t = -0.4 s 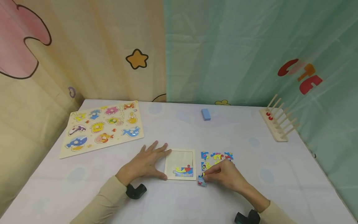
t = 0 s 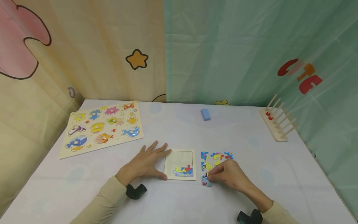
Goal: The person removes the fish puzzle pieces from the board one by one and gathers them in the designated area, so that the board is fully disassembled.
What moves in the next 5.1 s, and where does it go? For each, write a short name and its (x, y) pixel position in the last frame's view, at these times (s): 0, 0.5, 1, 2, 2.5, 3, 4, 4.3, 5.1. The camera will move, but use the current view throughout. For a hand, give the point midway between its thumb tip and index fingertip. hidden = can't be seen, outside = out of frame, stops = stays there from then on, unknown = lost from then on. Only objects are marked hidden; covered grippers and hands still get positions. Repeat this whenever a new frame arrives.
yellow and blue edge puzzle piece: (180, 172) (180, 172) (180, 172) (180, 172) (180, 173) (179, 173) (220, 180) (221, 180) (222, 183)
right hand: (207, 179) (208, 179) (206, 172) (182, 175) (182, 175) (181, 173) (221, 179) (223, 180) (216, 170)

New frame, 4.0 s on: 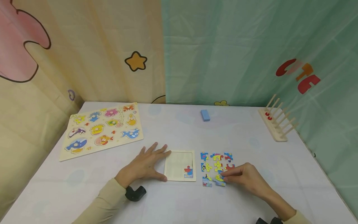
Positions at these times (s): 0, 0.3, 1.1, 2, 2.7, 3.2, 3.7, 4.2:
red and blue corner puzzle piece: (189, 172) (189, 172) (189, 172) (188, 172) (189, 174) (190, 172) (222, 179) (236, 182)
right hand: (221, 180) (223, 181) (216, 171) (188, 170) (189, 175) (190, 172) (220, 177) (235, 178)

